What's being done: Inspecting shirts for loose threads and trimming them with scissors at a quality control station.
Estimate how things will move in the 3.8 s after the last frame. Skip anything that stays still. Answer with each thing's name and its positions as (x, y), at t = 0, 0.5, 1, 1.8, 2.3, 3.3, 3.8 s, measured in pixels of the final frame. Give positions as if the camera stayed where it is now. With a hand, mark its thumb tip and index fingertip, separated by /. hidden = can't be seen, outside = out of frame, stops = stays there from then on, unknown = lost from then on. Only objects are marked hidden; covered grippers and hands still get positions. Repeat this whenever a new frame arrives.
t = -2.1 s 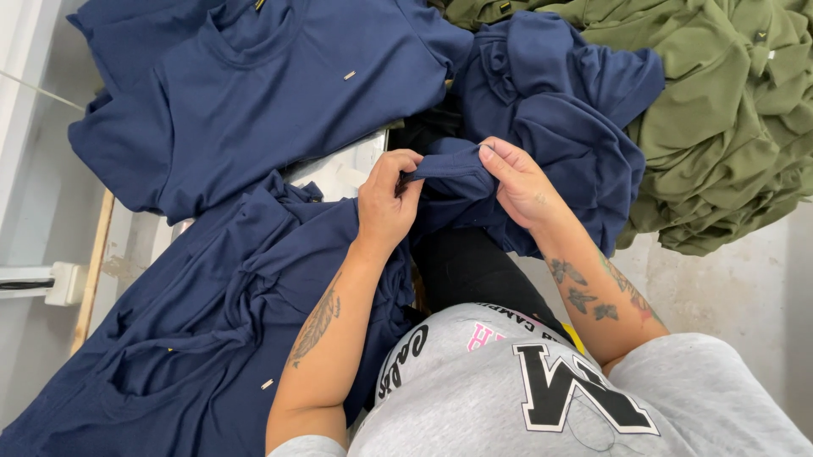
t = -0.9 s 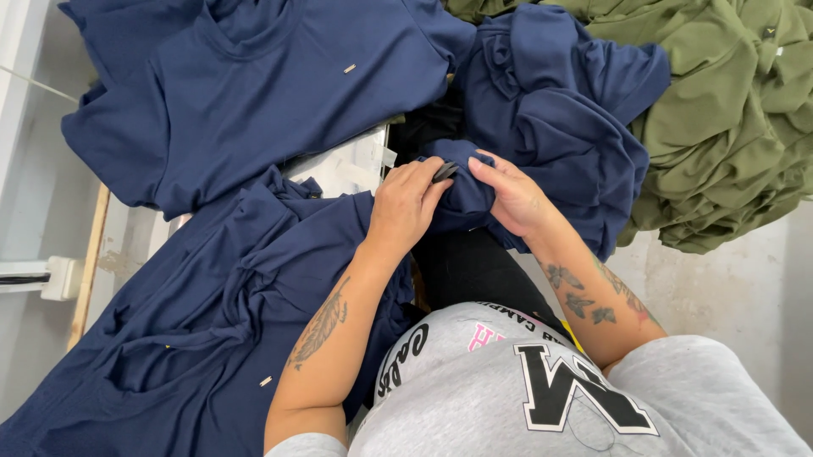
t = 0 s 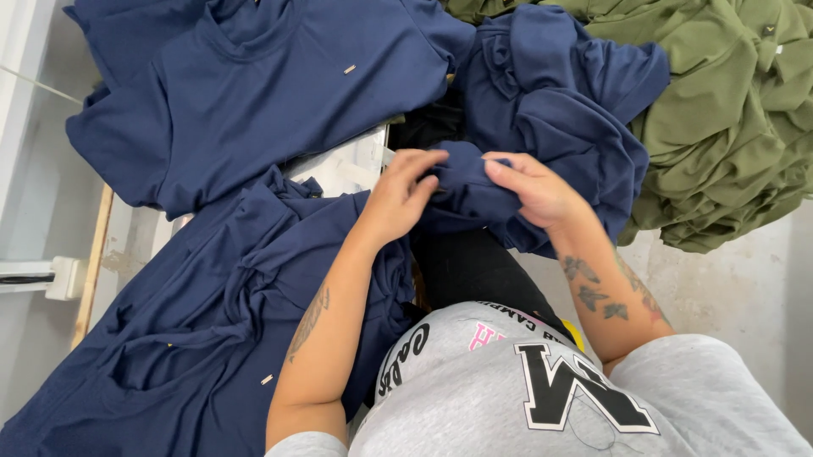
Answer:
navy blue T-shirt: (465, 193) (494, 184) (494, 177) (470, 169) (459, 171) (472, 182) (454, 176)
black thread snips with pink loop: (424, 172) (404, 177) (381, 168) (355, 159) (346, 158) (393, 175) (362, 163)
left hand: (436, 180)/(445, 154) (434, 185)/(432, 171) (410, 155)/(419, 162) (380, 144)/(389, 149) (366, 139)/(374, 146) (417, 159)/(422, 159) (386, 153)/(384, 151)
right hand: (491, 170)/(477, 174) (609, 103)/(583, 144) (609, 91)/(590, 136) (558, 140)/(538, 119) (532, 154)/(535, 101) (526, 154)/(521, 111) (525, 169)/(520, 112)

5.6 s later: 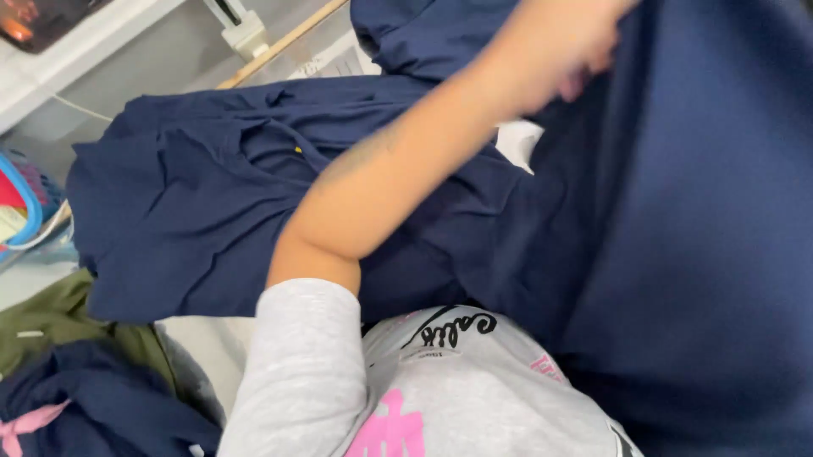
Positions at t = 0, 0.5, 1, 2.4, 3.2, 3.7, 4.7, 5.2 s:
navy blue T-shirt: (699, 228) (620, 139) (555, 65) stops
stack of navy blue T-shirts: (267, 203) (267, 203) (267, 203) (315, 193) (280, 167) (289, 169) (297, 162) (291, 166)

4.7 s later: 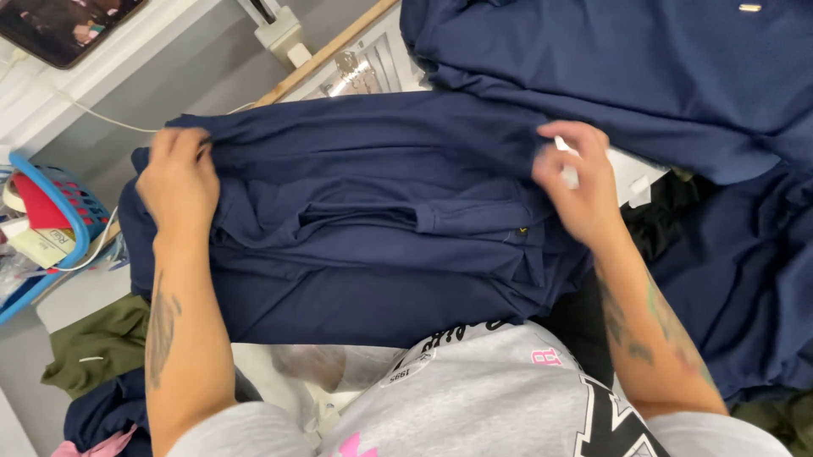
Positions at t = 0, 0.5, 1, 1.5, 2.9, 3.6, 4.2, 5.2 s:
black thread snips with pink loop: hidden hidden hidden (502, 241) (432, 180) (304, 165) (214, 155) (221, 160)
stack of navy blue T-shirts: (368, 216) (362, 220) (361, 221) (369, 224) (353, 233) (364, 226) (356, 223) (356, 219)
left hand: (202, 151)/(205, 140) (200, 192)/(187, 160) (471, 222)/(466, 173) (506, 225)/(528, 196) (474, 184)/(477, 174) (259, 138)/(236, 112) (226, 147)/(221, 140) (225, 150)/(224, 137)
right hand: (539, 161)/(539, 165) (528, 240)/(545, 208) (530, 191)/(533, 175) (512, 191)/(509, 191) (476, 157)/(461, 144) (485, 193)/(504, 151) (521, 128)/(534, 101) (454, 165)/(462, 162)

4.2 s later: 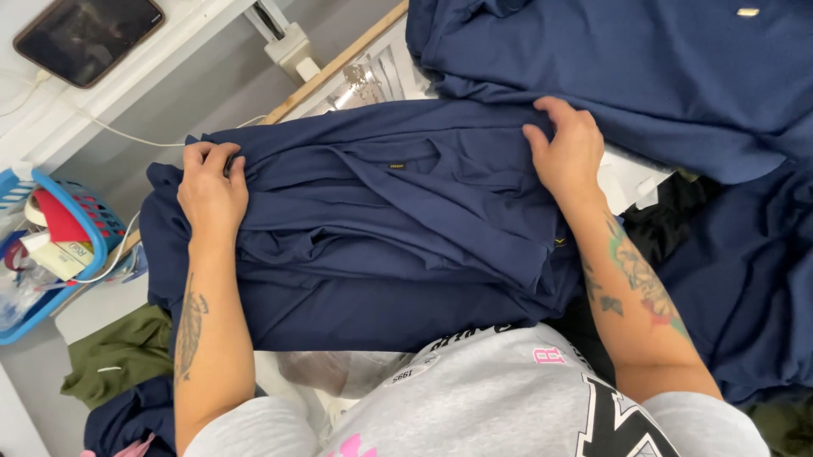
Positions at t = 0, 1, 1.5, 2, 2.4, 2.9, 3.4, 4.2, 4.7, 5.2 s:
black thread snips with pink loop: (229, 165) (236, 170) (237, 170) hidden hidden hidden (370, 297) (430, 320) (430, 320) (440, 308)
left hand: (239, 157)/(235, 150) (239, 160)/(238, 148) (241, 158)/(239, 148) (237, 160)/(232, 152) (177, 147)/(182, 150) (279, 156)/(266, 156) (383, 278)/(383, 263) (434, 299)/(431, 308) (428, 300)/(429, 310) (466, 188)/(462, 157)
right hand: (527, 131)/(540, 105) (463, 169)/(471, 166) (464, 189)/(465, 155) (526, 119)/(547, 92) (519, 238)/(506, 229) (486, 254)/(489, 214) (518, 271)/(480, 245) (491, 280)/(478, 262) (490, 277)/(478, 264) (550, 155)/(570, 145)

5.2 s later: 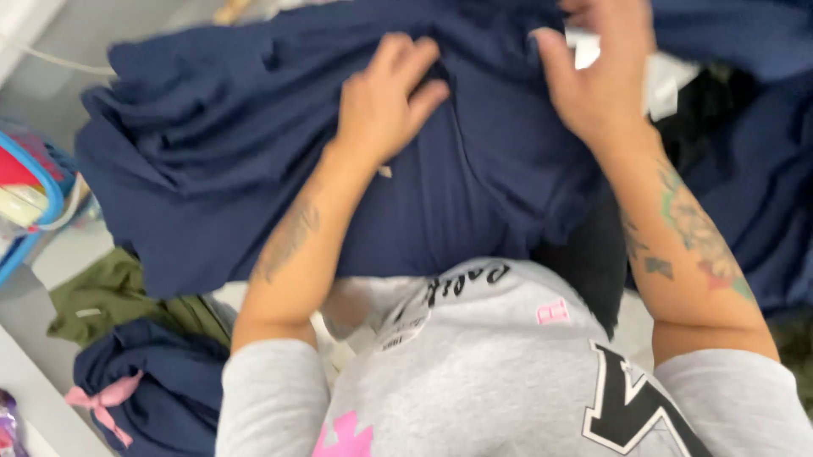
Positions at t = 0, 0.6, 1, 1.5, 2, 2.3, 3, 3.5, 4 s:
black thread snips with pink loop: (414, 233) (425, 210) (436, 188) (453, 215) (500, 232) (464, 170) (453, 163) (444, 157) hidden
stack of navy blue T-shirts: (330, 146) (384, 299) (394, 375) (387, 340) (399, 362) (383, 357) (391, 366) (376, 368) (389, 409)
left hand: (441, 92)/(434, 50) (482, 256)/(500, 249) (478, 178)/(445, 203) (492, 209)/(461, 228) (525, 240)/(500, 213) (495, 167)/(471, 177) (508, 193)/(471, 201) (487, 160)/(457, 177) (480, 157)/(424, 183)
right hand: (540, 36)/(566, 19) (544, 246)/(535, 241) (553, 242)/(537, 242) (539, 231)/(535, 234) (546, 201)/(570, 211) (501, 262)/(527, 241) (581, 144)/(594, 174) (598, 189)/(626, 228) (577, 223)/(620, 258)

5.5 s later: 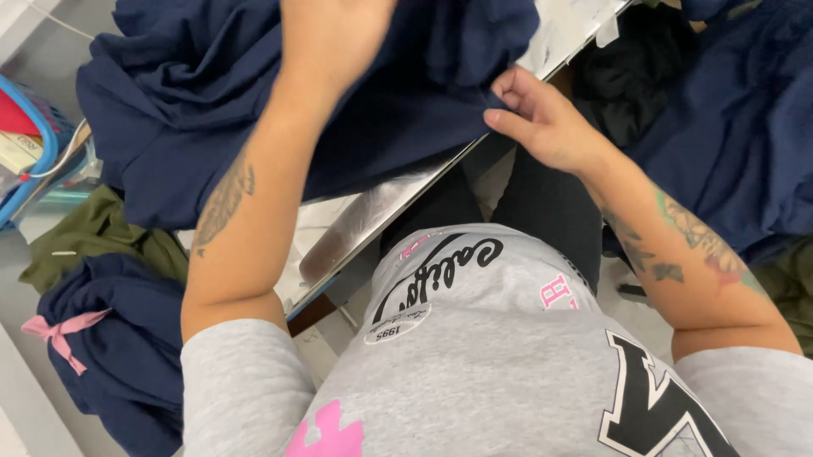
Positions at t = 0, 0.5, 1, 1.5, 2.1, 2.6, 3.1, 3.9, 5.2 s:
stack of navy blue T-shirts: (273, 102) (441, 12) (453, 28) (453, 28) (453, 28) (453, 28) (453, 28) (453, 28) hidden
navy blue T-shirt: (737, 133) (737, 133) (737, 133) outside outside outside outside outside outside
right hand: (484, 120)/(494, 108) (459, 192)/(464, 195) outside outside outside unknown

